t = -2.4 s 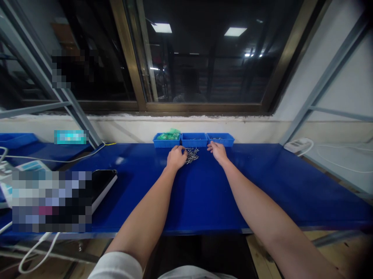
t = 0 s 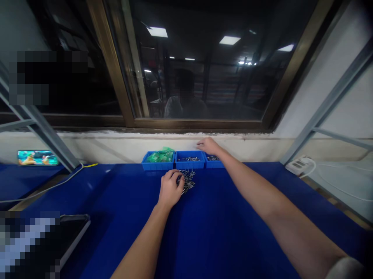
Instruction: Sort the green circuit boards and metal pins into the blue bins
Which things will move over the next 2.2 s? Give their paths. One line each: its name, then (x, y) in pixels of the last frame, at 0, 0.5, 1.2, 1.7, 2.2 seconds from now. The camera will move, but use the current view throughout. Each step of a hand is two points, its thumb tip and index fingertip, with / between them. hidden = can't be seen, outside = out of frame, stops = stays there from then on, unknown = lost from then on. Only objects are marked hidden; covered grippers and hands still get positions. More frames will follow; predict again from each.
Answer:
left hand: (182, 177)/(183, 176) (189, 181)/(183, 170) (192, 183)/(186, 173) (190, 177)/(191, 175) (188, 175)/(186, 169)
right hand: (198, 147)/(197, 146) (192, 178)/(192, 170) (191, 180)/(190, 179) (193, 174)/(192, 177) (199, 169)/(198, 172)

